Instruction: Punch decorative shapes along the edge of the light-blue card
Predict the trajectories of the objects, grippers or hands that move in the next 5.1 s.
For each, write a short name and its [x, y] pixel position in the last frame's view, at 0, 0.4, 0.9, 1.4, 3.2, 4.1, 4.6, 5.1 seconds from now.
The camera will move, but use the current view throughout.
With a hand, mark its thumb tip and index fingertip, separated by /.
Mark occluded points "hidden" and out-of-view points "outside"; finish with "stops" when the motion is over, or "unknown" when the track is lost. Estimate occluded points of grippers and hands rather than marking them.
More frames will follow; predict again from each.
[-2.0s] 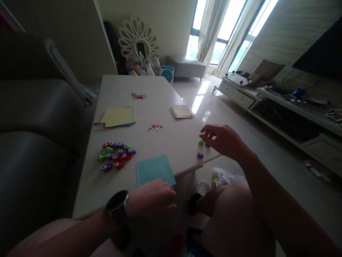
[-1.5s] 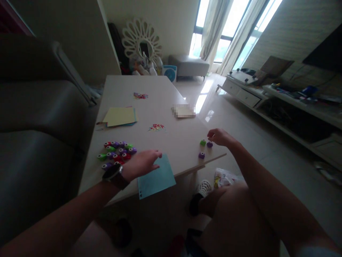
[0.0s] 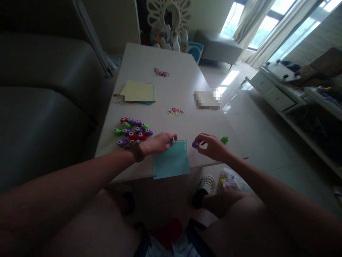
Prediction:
purple craft punch: [196, 144] [193, 146] [191, 151] [190, 153] [188, 154] [189, 154] [189, 152] [189, 150]
left hand: [171, 144]/[176, 143] [173, 145]/[180, 140] [172, 145]/[179, 140] [176, 161]/[182, 156] [173, 161]/[182, 157] [174, 162]/[182, 158] [175, 163]/[188, 152] [173, 162]/[191, 156]
right hand: [198, 148]/[195, 145] [195, 149]/[192, 147] [193, 153]/[190, 152] [192, 155]/[189, 153] [178, 144]/[178, 143] [188, 154]/[190, 154] [187, 153]/[190, 151] [188, 153]/[190, 148]

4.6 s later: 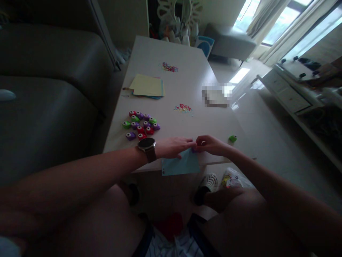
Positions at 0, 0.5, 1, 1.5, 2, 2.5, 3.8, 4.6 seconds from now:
light-blue card: [181, 160] [181, 159] [180, 157] [179, 158] [174, 156] [174, 156] [175, 157] [190, 156]
purple craft punch: [195, 148] [196, 147] [196, 146] [206, 142] [206, 144] [206, 144] [208, 143] [201, 136]
left hand: [181, 159]/[195, 149] [179, 157]/[198, 153] [176, 156]/[188, 149] [176, 156]/[187, 151] [174, 155]/[184, 151] [174, 154]/[183, 153] [171, 156]/[181, 152] [194, 143]/[197, 132]
right hand: [193, 149]/[197, 148] [194, 150]/[196, 145] [198, 144]/[200, 141] [205, 145]/[204, 142] [202, 147]/[196, 141] [205, 135]/[201, 131] [203, 146]/[206, 142] [201, 141]/[200, 138]

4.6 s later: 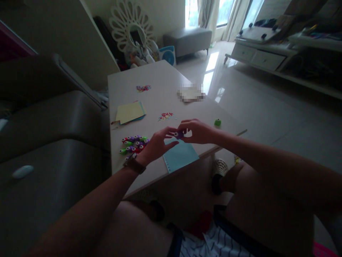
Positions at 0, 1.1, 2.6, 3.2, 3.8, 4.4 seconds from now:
purple craft punch: [178, 134] [152, 145] stops
left hand: [179, 142]/[177, 132] [152, 148]/[156, 145] [170, 157]/[174, 150] [166, 162]/[171, 153] stops
right hand: [184, 137]/[181, 136] [182, 140]/[178, 141] [196, 180]/[195, 180] [196, 180]/[194, 177] stops

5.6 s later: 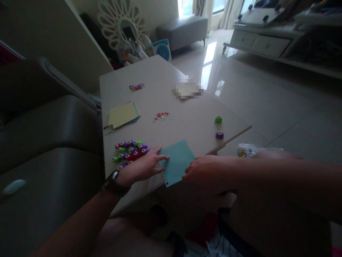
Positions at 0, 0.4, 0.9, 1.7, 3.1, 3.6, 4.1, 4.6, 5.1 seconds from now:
light-blue card: [177, 162] [177, 162] [177, 162] [177, 163] [175, 161] [175, 161] [176, 163] [171, 157] [171, 157]
green craft punch: [218, 120] [218, 120] [218, 120] [218, 120] [218, 120] [218, 120] [212, 122] [186, 136] [181, 139]
left hand: [164, 170]/[169, 159] [165, 169]/[169, 159] [165, 169]/[169, 159] [165, 170]/[169, 159] [166, 159]/[165, 155] [167, 156]/[167, 147] [167, 157]/[169, 148] [162, 147]/[166, 140] [162, 148]/[166, 139]
right hand: [195, 189]/[193, 185] [196, 188]/[193, 183] [197, 187]/[197, 186] [196, 188]/[194, 183] [197, 149]/[190, 145] [219, 120]/[216, 118] [209, 123]/[210, 121] [190, 138]/[187, 136] [185, 141]/[182, 139]

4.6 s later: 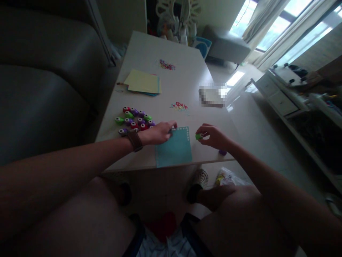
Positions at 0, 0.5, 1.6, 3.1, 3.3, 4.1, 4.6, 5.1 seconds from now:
light-blue card: [174, 147] [174, 147] [174, 147] [172, 153] [172, 154] [173, 155] [174, 153] [175, 155]
green craft punch: [199, 136] [193, 137] [192, 138] [188, 147] [187, 147] [188, 145] [193, 141] [197, 138]
left hand: [171, 134]/[177, 130] [171, 136]/[177, 129] [171, 135]/[177, 129] [170, 157]/[183, 151] [170, 156]/[184, 151] [171, 156]/[192, 148] [170, 156]/[188, 148] [169, 156]/[182, 149]
right hand: [200, 140]/[197, 137] [195, 141]/[193, 137] [192, 142]/[192, 139] [190, 145]/[191, 147] [189, 146]/[190, 147] [189, 146]/[190, 145] [189, 146]/[190, 143] [193, 140]/[194, 136]

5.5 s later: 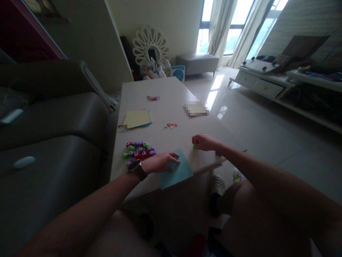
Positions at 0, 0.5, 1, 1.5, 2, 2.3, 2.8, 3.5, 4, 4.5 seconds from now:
green craft punch: [195, 146] [196, 146] [197, 145] [181, 146] [166, 149] [153, 158] [149, 160] hidden hidden hidden
left hand: [172, 172]/[181, 164] [172, 171]/[181, 164] [172, 170]/[182, 163] [175, 151]/[181, 141] [165, 154]/[167, 148] [148, 161]/[157, 158] [144, 161]/[149, 160] [164, 168]/[173, 158] [166, 167]/[171, 164] [165, 167]/[171, 164]
right hand: [197, 147]/[193, 146] [196, 149]/[186, 145] [196, 149]/[192, 144] [182, 150]/[181, 143] [181, 154]/[179, 148] [189, 166]/[179, 160] [190, 165]/[182, 162] [198, 152]/[192, 146] [197, 155]/[191, 150] [195, 158]/[187, 155]

